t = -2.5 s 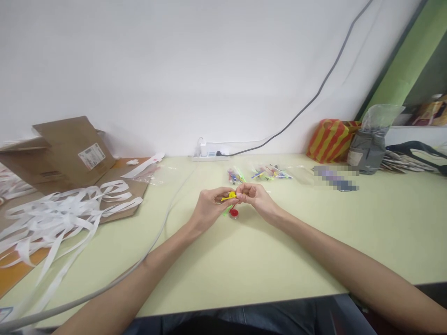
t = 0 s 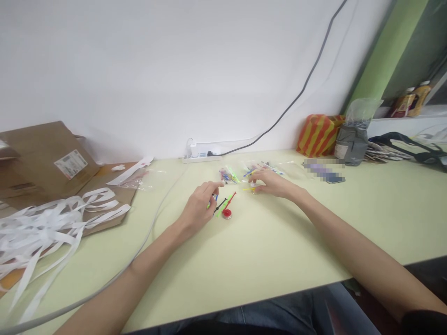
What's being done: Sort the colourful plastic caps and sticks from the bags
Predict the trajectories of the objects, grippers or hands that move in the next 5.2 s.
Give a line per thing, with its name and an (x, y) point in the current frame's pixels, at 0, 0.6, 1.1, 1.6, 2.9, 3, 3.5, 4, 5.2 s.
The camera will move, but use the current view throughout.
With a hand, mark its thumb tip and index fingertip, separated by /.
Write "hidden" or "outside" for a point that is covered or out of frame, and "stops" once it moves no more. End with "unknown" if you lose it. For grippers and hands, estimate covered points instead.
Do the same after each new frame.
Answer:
red round cap: (227, 213) (227, 213) (227, 213) (224, 201) (214, 194) (215, 193) (225, 198) (227, 197) (223, 198)
red arrow stick: (231, 199) (231, 199) (233, 199) (236, 198) (227, 243) (223, 217) (226, 197) (225, 198) (220, 199)
left hand: (211, 198)/(224, 188) (212, 199)/(224, 198) (230, 219)/(229, 213) (224, 206)/(224, 204) (219, 195)/(219, 195) (221, 196)/(219, 197) (230, 203)/(232, 201) (233, 201)/(230, 200) (224, 203)/(229, 203)
right hand: (254, 191)/(250, 186) (246, 189)/(241, 188) (231, 203)/(231, 207) (244, 183)/(240, 185) (226, 240)/(228, 243) (226, 218)/(227, 220) (227, 193)/(229, 198) (230, 194)/(233, 198) (226, 194)/(231, 201)

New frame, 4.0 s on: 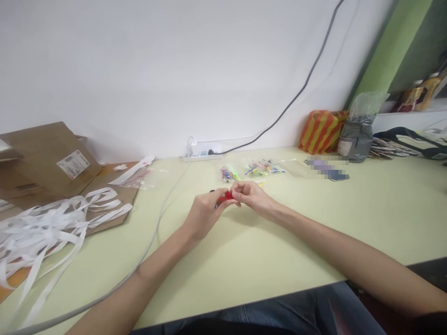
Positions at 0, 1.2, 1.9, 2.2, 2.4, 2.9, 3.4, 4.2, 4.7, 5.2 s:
red round cap: (228, 195) (224, 197) (226, 196) (242, 183) (245, 185) (253, 189) (260, 193) stops
red arrow stick: (226, 197) (219, 198) (223, 197) (239, 186) (249, 195) (252, 194) (269, 189) stops
green round cap: hidden hidden hidden hidden hidden (211, 207) (209, 205) (214, 192) (227, 195) (227, 194)
green arrow stick: (224, 206) (224, 206) (224, 206) (224, 206) (224, 206) (224, 206) (224, 206) (229, 194) (227, 193) (221, 192)
left hand: (235, 200)/(232, 198) (225, 202)/(230, 201) (228, 200)/(229, 203) (227, 197)/(231, 190) (216, 192)/(221, 191) (209, 194)/(210, 199) (213, 207)/(200, 213) (222, 194)/(220, 194) (237, 202)/(236, 202) (236, 199)/(234, 208)
right hand: (231, 192)/(234, 197) (227, 193)/(232, 199) (232, 196)/(231, 199) (242, 188)/(242, 191) (255, 195)/(258, 196) (254, 194)/(250, 193) (236, 204)/(226, 206) (240, 188)/(237, 193) (230, 191)/(233, 193) (234, 191)/(231, 194)

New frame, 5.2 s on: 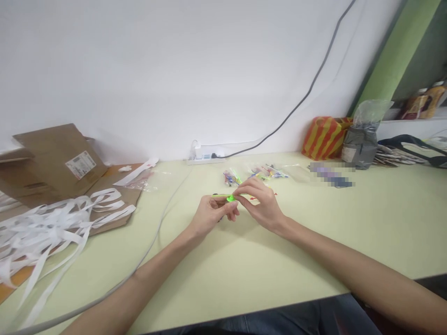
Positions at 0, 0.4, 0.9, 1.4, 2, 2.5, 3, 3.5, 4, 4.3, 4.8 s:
green round cap: (230, 198) (232, 199) (234, 201) (233, 204) (232, 205) (272, 207) hidden hidden hidden hidden hidden
green arrow stick: (226, 196) (229, 197) (229, 198) (229, 200) (228, 201) (275, 209) hidden hidden hidden hidden hidden
blue round cap: hidden hidden hidden hidden hidden hidden (214, 203) (214, 196) (205, 184) (228, 199) (228, 200)
blue arrow stick: (221, 208) (221, 208) (221, 208) (221, 208) (221, 208) (221, 208) (221, 208) (219, 209) (211, 203) (229, 186) (224, 200)
left hand: (240, 204)/(238, 212) (239, 204)/(234, 217) (239, 204)/(235, 219) (238, 208)/(235, 219) (241, 214)/(235, 209) (217, 199)/(217, 198) (216, 206)/(213, 206) (213, 198)/(215, 194) (213, 185)/(211, 186) (235, 201)/(231, 201) (237, 202)/(236, 201)
right hand: (238, 195)/(235, 199) (235, 201)/(235, 200) (234, 205)/(237, 204) (232, 208)/(235, 206) (237, 202)/(236, 203) (274, 214)/(275, 210) (242, 210)/(238, 211) (223, 205)/(223, 209) (221, 195)/(218, 200) (238, 186)/(239, 188) (234, 197)/(228, 199)

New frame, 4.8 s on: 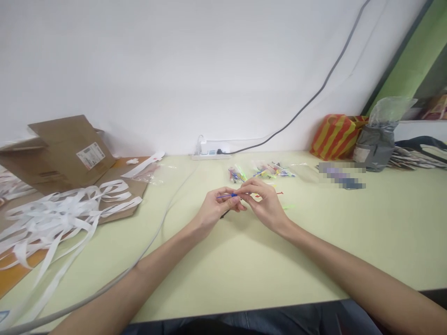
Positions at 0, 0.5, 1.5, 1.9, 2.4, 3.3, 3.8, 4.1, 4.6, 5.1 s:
blue round cap: (233, 195) (237, 194) (232, 193) (234, 193) (232, 193) (232, 196) (279, 221) (281, 224) (283, 221) hidden
blue arrow stick: (230, 195) (233, 192) (228, 191) (230, 192) (229, 192) (230, 194) (275, 221) stops
left hand: (243, 198)/(242, 197) (243, 198)/(245, 196) (241, 197)/(243, 198) (242, 198)/(242, 192) (241, 195)/(241, 193) (241, 197)/(233, 184) (232, 207)/(226, 209) (227, 207)/(224, 211) (224, 196)/(224, 200) (220, 196)/(223, 194)
right hand: (240, 193)/(233, 194) (245, 191)/(241, 193) (244, 195)/(236, 195) (244, 193)/(236, 193) (243, 193)/(237, 195) (239, 198)/(239, 198) (282, 220)/(281, 218) (288, 228)/(284, 224) (263, 212)/(263, 211) (236, 213)/(236, 216)

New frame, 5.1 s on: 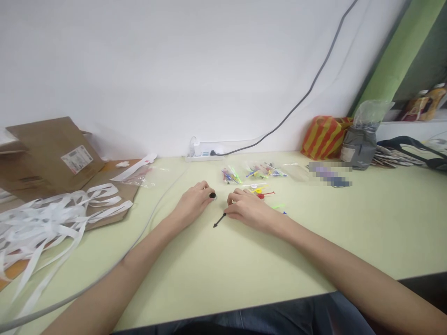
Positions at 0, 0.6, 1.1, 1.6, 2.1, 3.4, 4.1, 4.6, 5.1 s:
black round cap: (212, 195) (217, 193) (228, 195) (227, 195) (227, 197) (272, 227) (273, 221) stops
black arrow stick: (220, 220) (219, 224) (222, 193) (222, 193) (223, 195) (274, 225) (275, 220) stops
empty clear plastic bag: (297, 171) (297, 171) (297, 171) (297, 171) (297, 171) (297, 171) (299, 165) (288, 159) (222, 185)
left hand: (212, 198)/(215, 196) (222, 196)/(222, 194) (235, 202)/(234, 198) (229, 194)/(234, 193) (233, 199)/(233, 199) (227, 195)/(230, 184) (217, 197)/(224, 199) (221, 196)/(228, 188) (218, 186)/(226, 178)
right hand: (228, 215)/(228, 218) (224, 225)/(223, 225) (229, 192)/(230, 195) (231, 193)/(227, 195) (234, 197)/(228, 196) (277, 231)/(270, 218) (283, 170)/(282, 160) (289, 162)/(284, 161) (225, 218)/(209, 202)

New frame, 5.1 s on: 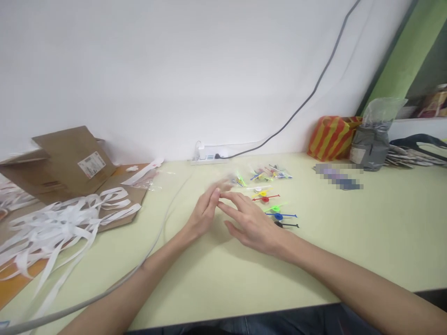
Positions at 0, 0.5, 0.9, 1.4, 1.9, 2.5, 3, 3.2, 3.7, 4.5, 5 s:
yellow cap with arrow stick: (263, 194) (263, 194) (263, 194) (263, 194) (263, 194) (263, 194) (263, 194) (263, 194) (262, 191) (259, 186) (226, 195)
empty clear plastic bag: (225, 189) (228, 195) (226, 197) (228, 211) (224, 206) (229, 205) (225, 198) stops
white cap with arrow stick: (260, 189) (260, 189) (260, 189) (260, 189) (260, 188) (260, 187) (254, 173) (242, 177) (225, 204) hidden hidden
left hand: (222, 190)/(230, 182) (223, 196)/(230, 190) (207, 205)/(229, 177) (225, 219)/(244, 192) (221, 215)/(233, 182) (224, 220)/(237, 187) (223, 210)/(229, 178) (221, 207)/(223, 174) (225, 209)/(227, 174) (221, 207)/(223, 172) (228, 210)/(219, 170)
right hand: (229, 221)/(213, 206) (240, 199)/(229, 197) (241, 201)/(231, 200) (235, 220)/(217, 214) (247, 208)/(225, 210) (264, 187)/(268, 189) (264, 175)/(264, 177) (255, 181)/(255, 186) (232, 199)/(231, 203) (264, 188)/(265, 190) (235, 196)/(234, 202)

